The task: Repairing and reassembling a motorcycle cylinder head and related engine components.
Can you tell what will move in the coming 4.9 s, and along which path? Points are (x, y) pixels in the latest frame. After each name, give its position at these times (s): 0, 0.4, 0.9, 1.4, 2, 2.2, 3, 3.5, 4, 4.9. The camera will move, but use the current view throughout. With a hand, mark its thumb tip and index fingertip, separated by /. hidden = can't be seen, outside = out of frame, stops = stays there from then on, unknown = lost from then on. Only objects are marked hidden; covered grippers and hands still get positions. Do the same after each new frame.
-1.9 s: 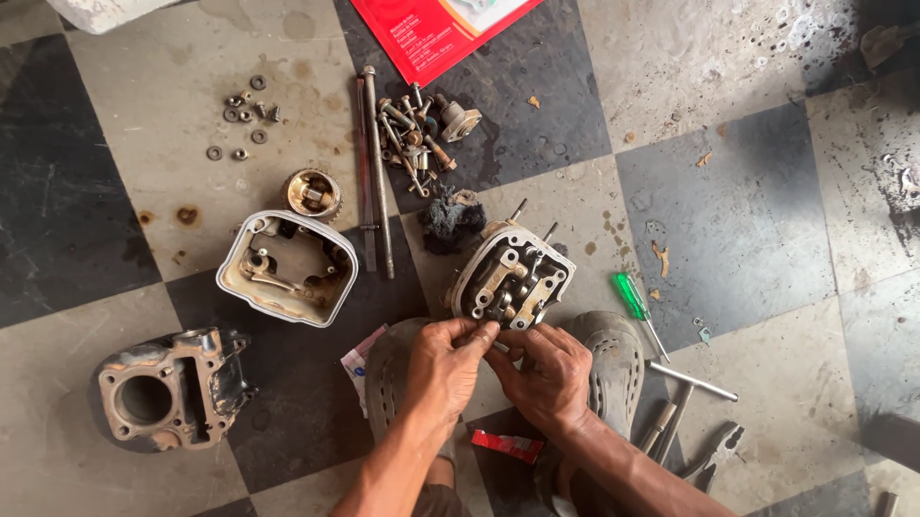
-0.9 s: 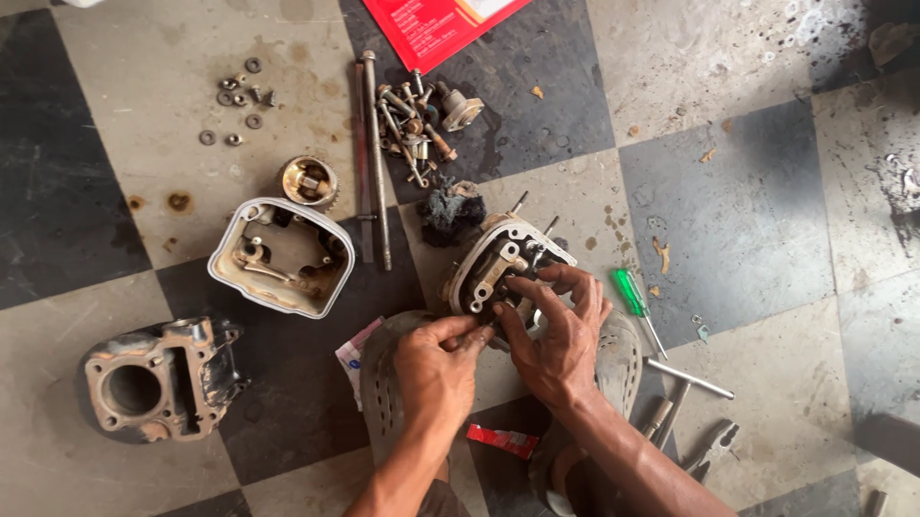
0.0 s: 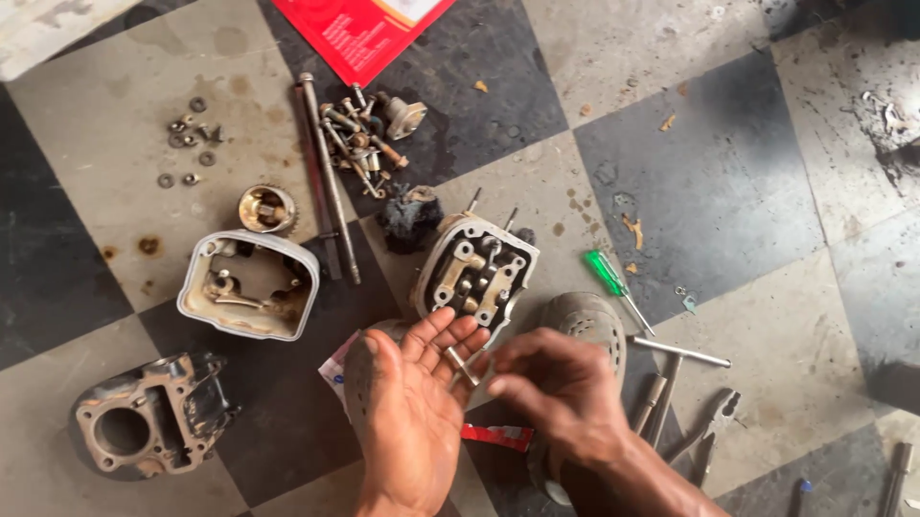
metal cylinder head with rocker arms: (476, 277) (476, 277) (476, 277) (491, 270) (485, 270) (485, 272) (481, 268) (481, 269) (480, 270) (507, 289)
short steel rocker shaft pin: (463, 366) (494, 363) (512, 324) (508, 310) (509, 304) hidden hidden hidden hidden hidden
green-handled screwdriver: (617, 286) (617, 286) (617, 286) (617, 286) (617, 286) (617, 286) (617, 286) (617, 286) (617, 286) (616, 246)
left hand: (364, 340)/(451, 312) (432, 339)/(497, 320) (427, 284)/(418, 262) (452, 276)/(447, 273) (456, 305)/(448, 287) (459, 307)/(447, 290) (479, 321)/(470, 315) (476, 324)/(470, 316) (480, 323)/(472, 320) (542, 343)/(537, 247)
right hand: (500, 372)/(501, 359) (506, 381)/(509, 357) (532, 331)/(533, 324) (520, 319)/(524, 314) (517, 313)/(521, 308) (513, 314)/(510, 308) (514, 315)/(520, 295) (493, 312)/(519, 295) (491, 305)/(511, 299) (624, 252)/(628, 234)

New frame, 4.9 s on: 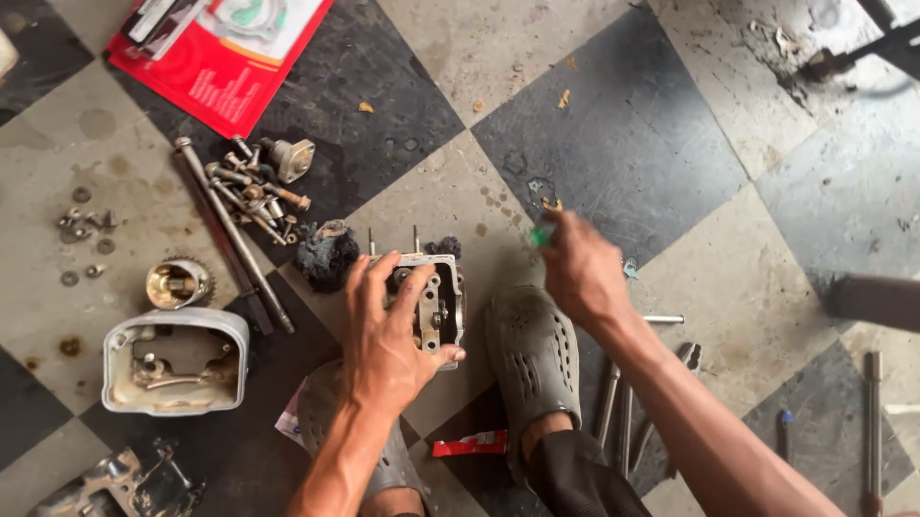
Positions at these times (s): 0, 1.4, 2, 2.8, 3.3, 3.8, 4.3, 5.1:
metal cylinder head with rocker arms: (417, 309) (422, 301) (430, 305) (420, 303) (421, 303) (424, 298) (424, 298) (402, 286)
green-handled screwdriver: (543, 234) (504, 298) (533, 300) (536, 303) (538, 303) (542, 301) stops
left hand: (462, 358)/(431, 265) (469, 340)/(410, 270) (450, 368)/(394, 271) (443, 363)/(382, 271) (447, 363)/(385, 272) (449, 362)/(393, 267) (434, 361)/(391, 264) (430, 349)/(412, 347)
right hand: (547, 242)/(550, 221) (525, 279)/(525, 280) (565, 280)/(563, 275) (575, 283)/(569, 278) (578, 284)/(573, 278) (579, 283)/(575, 278) (580, 283)/(575, 278) (582, 276)/(576, 272)

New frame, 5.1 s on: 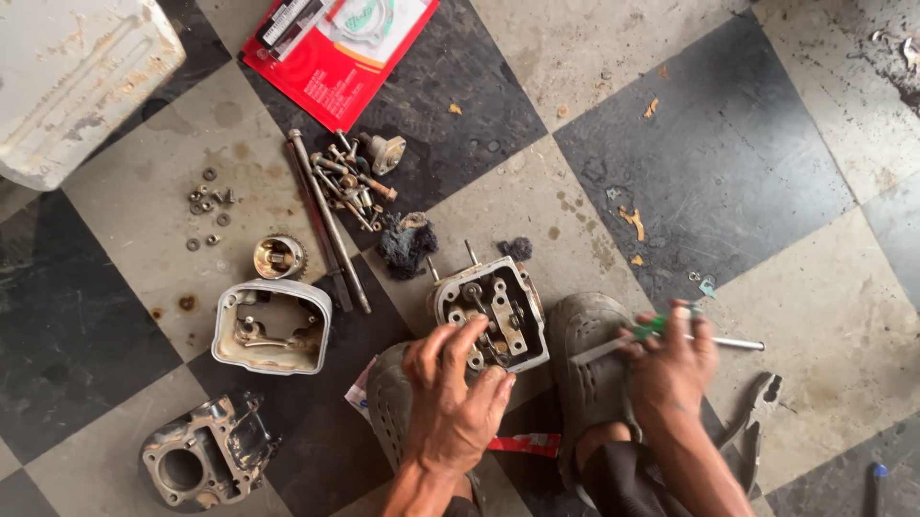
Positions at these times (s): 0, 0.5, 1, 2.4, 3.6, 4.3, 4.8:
metal cylinder head with rocker arms: (489, 319) (488, 312) (482, 307) (488, 304) (499, 295) (478, 314) (236, 304)
green-handled screwdriver: (638, 333) (686, 346) stops
left hand: (516, 384)/(497, 381) (501, 378)/(494, 372) (501, 377)/(494, 369) (437, 334)/(425, 312) (488, 299)/(492, 278) (504, 361)/(499, 242) (201, 351)/(126, 292)
right hand: (679, 312)/(671, 306) (525, 402)/(516, 379) (513, 381)/(511, 371) (524, 374)/(499, 359) (522, 355)/(532, 333) (554, 330)/(564, 322) (568, 319)/(577, 309)

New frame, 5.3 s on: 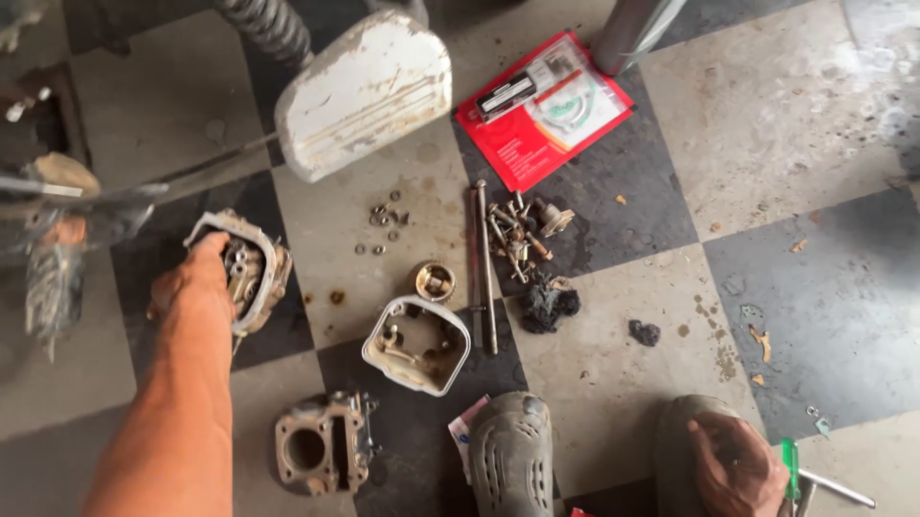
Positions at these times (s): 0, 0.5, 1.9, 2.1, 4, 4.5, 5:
metal cylinder head with rocker arms: (239, 273) (266, 280) outside stops
left hand: (216, 231)/(177, 308) (239, 233)/(220, 272) outside unknown

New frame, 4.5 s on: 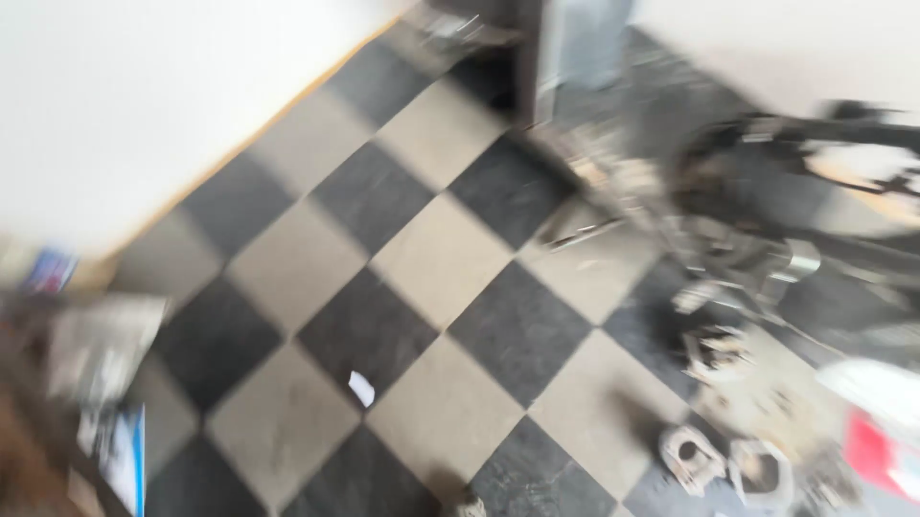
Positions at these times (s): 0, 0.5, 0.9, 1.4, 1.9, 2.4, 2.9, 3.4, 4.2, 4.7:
clear plastic bag of cotton waste: outside outside outside outside (37, 151) outside outside hidden hidden hidden
left hand: (511, 500)/(510, 499) (255, 326)/(230, 331) (42, 317)/(33, 323) (152, 350)/(127, 386) (136, 138)/(156, 165) outside outside outside outside outside

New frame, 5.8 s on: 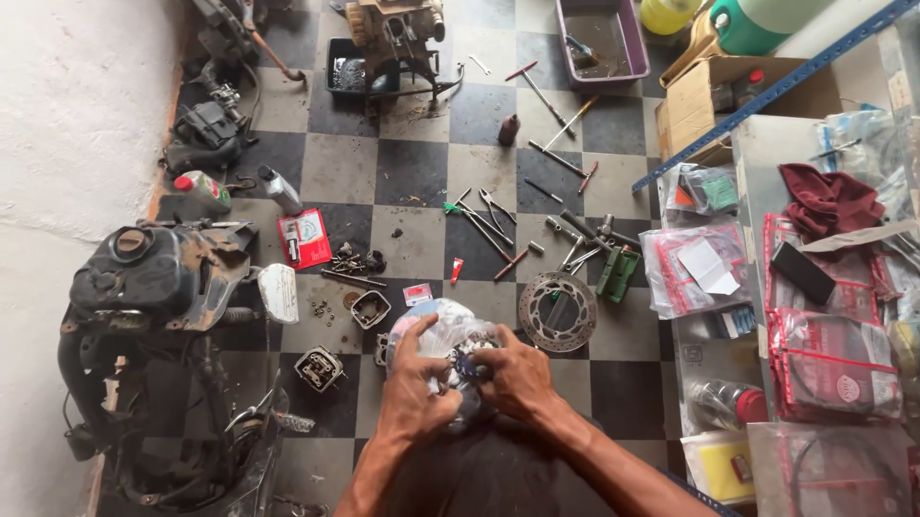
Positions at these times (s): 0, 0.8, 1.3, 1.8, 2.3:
clear plastic bag of cotton waste: (437, 353) (480, 351) (458, 368) (436, 359) (475, 371)
wad of multicoloured cotton waste: (471, 362) (655, 431) (574, 427) (528, 430) (582, 346)
left hand: (445, 395)/(443, 394) (474, 394)/(489, 372) (508, 434)/(503, 404) (447, 382)/(449, 375) (460, 382)/(478, 334)
right hand: (473, 384)/(470, 360) (726, 433)/(692, 417) (589, 473)/(601, 372) (541, 453)/(545, 446) (584, 385)/(573, 375)

